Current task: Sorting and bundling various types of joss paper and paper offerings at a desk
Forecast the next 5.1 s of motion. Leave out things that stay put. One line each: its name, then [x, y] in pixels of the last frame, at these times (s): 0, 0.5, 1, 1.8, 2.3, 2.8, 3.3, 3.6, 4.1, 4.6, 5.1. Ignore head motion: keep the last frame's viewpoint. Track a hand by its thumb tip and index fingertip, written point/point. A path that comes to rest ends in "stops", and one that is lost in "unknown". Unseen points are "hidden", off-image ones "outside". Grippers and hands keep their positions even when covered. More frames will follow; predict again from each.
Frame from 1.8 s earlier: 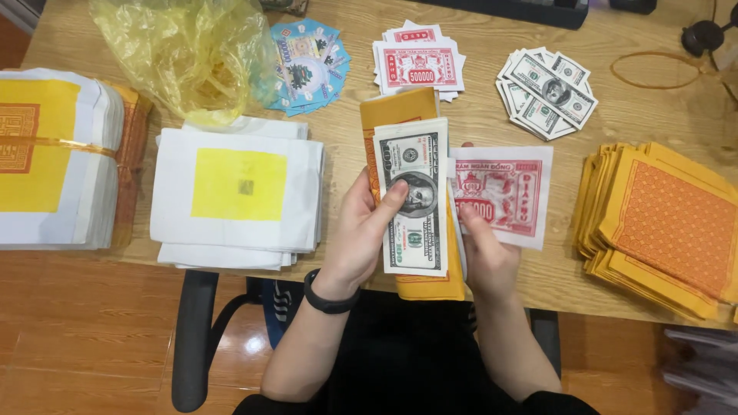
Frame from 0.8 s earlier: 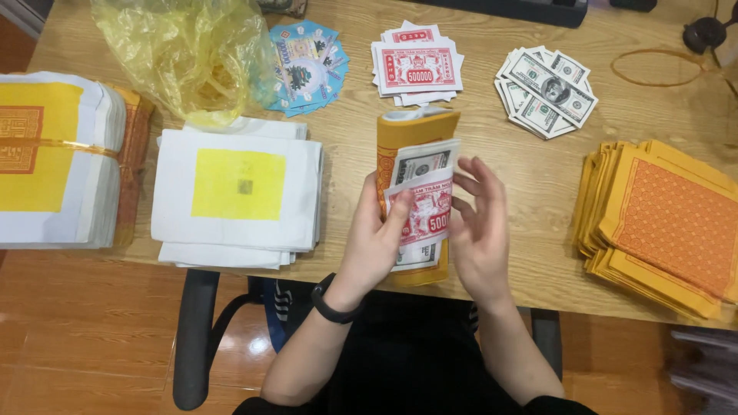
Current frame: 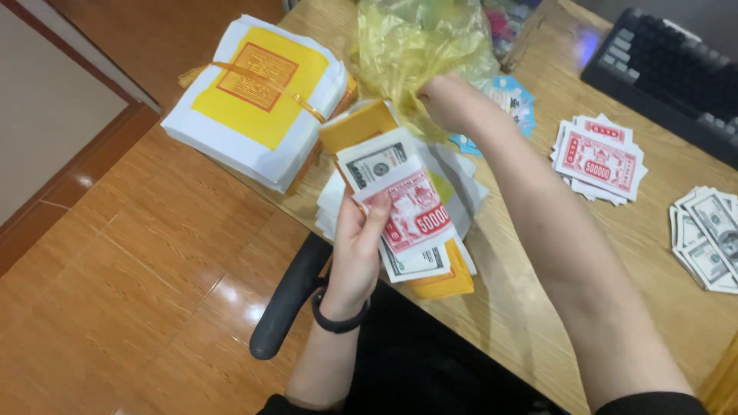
folded orange joss paper bundle with dollar and red notes: [398, 201] [432, 208] [445, 219] [549, 336] [545, 389] [571, 371] [629, 348] [603, 326] [651, 369] [659, 331] [684, 374]
left hand: [384, 198]/[380, 167] [417, 198]/[418, 172] [437, 207]/[439, 178] [552, 325]/[558, 292] [549, 366]/[560, 354] [571, 365]/[569, 335] [648, 406]/[639, 391] [629, 411]/outside [608, 345]/[612, 321] [604, 329]/[621, 285] [619, 350]/[637, 328]
right hand: [433, 100]/[443, 108] [432, 88]/[433, 101] [434, 84]/[432, 99] [573, 329]/[558, 314] [627, 401]/[604, 410] [585, 384]/[594, 360] [616, 380]/[635, 399] [610, 373]/[632, 382] [672, 373]/[690, 357] [671, 361]/[667, 339] [678, 356]/[671, 345]

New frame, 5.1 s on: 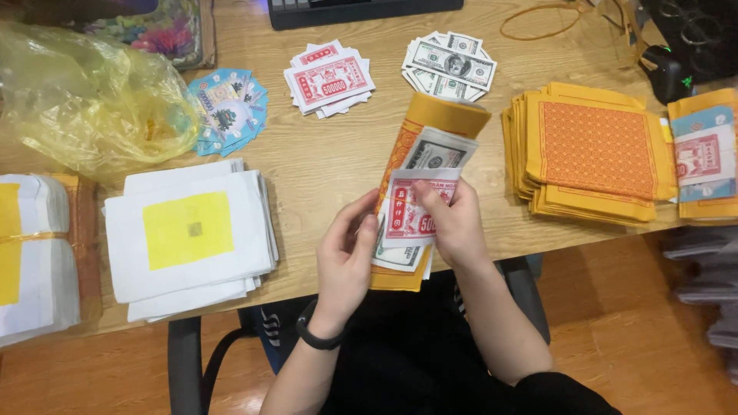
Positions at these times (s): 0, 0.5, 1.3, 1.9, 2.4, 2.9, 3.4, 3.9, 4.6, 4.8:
folded orange joss paper bundle with dollar and red notes: [422, 194] [406, 213] [422, 202] [427, 189] [374, 198] outside outside hidden hidden hidden
left hand: [368, 217]/[369, 191] [392, 184]/[368, 158] [373, 194]/[367, 164] [388, 213]/[372, 186] [348, 193]/[347, 180] [344, 211]/[353, 198] [349, 225]/[360, 218] [242, 222]/[244, 210] [196, 178]/[197, 170] [192, 179]/[194, 170]
right hand: [415, 184]/[413, 179] [394, 207]/[403, 199] [426, 182]/[429, 164] [426, 197]/[419, 179] [414, 244]/[404, 220] outside outside [476, 141]/[469, 130] [278, 261]/[262, 250] [234, 273]/[220, 253]

